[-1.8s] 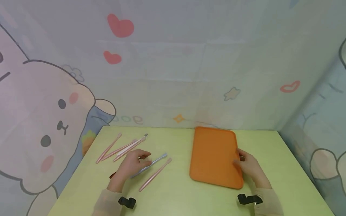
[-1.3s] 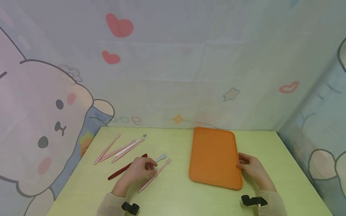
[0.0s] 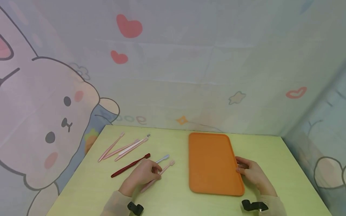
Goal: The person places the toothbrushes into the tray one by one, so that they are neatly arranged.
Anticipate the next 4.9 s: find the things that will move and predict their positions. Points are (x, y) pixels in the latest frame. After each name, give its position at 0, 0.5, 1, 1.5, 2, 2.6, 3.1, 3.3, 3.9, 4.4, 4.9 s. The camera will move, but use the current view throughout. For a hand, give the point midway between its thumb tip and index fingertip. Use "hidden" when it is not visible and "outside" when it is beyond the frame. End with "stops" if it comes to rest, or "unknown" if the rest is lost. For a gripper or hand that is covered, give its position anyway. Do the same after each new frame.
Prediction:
pink toothbrush: (158, 176) (159, 175) (166, 171) (186, 165) (201, 165) (212, 166) (219, 167) (221, 167) (228, 166) (231, 167) (233, 168)
left hand: (162, 170) (161, 170) (168, 164) (187, 157) (200, 157) (210, 158) (216, 159) (218, 159) (224, 158) (227, 159) (229, 160)

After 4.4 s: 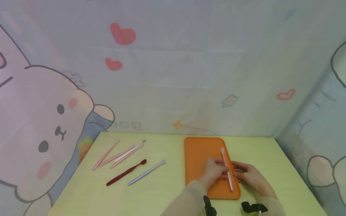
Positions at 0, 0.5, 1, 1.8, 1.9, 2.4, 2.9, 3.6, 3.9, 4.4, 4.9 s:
left hand: (223, 161) (225, 163) (226, 165) (222, 162) (221, 162) (212, 157) (199, 154) (180, 152) (173, 153) (162, 155) (153, 159)

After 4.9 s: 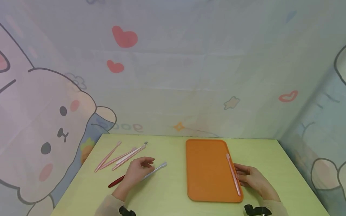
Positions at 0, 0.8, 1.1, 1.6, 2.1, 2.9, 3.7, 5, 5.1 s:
light blue toothbrush: (149, 175) (149, 175) (150, 173) (149, 173) (150, 172) (158, 167) (168, 166) (196, 174) (198, 174)
left hand: (154, 160) (154, 167) (154, 169) (153, 170) (152, 170) (159, 163) (170, 160) (196, 160) (197, 160)

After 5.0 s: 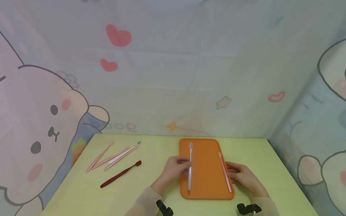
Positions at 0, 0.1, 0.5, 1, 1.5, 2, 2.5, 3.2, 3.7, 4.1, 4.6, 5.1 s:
light blue toothbrush: (190, 167) (192, 167) (199, 166) (210, 167) (215, 169) (219, 170) (222, 173) stops
left hand: (189, 158) (191, 158) (197, 158) (207, 160) (212, 161) (215, 162) (218, 164) (217, 166) (217, 165) (218, 165) (214, 162) (202, 160)

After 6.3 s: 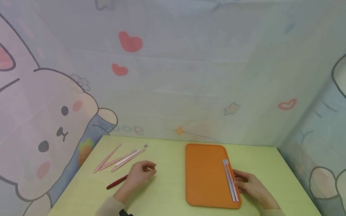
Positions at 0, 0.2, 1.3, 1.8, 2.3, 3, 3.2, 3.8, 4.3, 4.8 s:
dark red toothbrush: (125, 178) (125, 178) (125, 178) (130, 179) (130, 176) (130, 176) (130, 176) (129, 175) (128, 175) (132, 173)
left hand: (156, 165) (148, 166) (133, 170) (134, 169) (133, 172) (133, 173) (133, 173) (133, 171) (133, 170) (138, 167)

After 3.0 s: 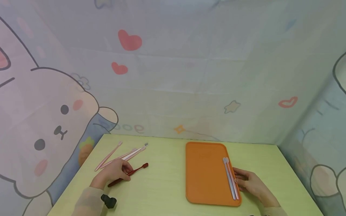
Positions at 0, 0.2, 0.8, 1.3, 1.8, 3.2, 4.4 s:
dark red toothbrush: (128, 174) (128, 174) (128, 173) (127, 172) (131, 170) (160, 165) (185, 166)
left hand: (133, 171) (133, 171) (133, 170) (134, 169) (138, 166) (162, 159) (185, 159)

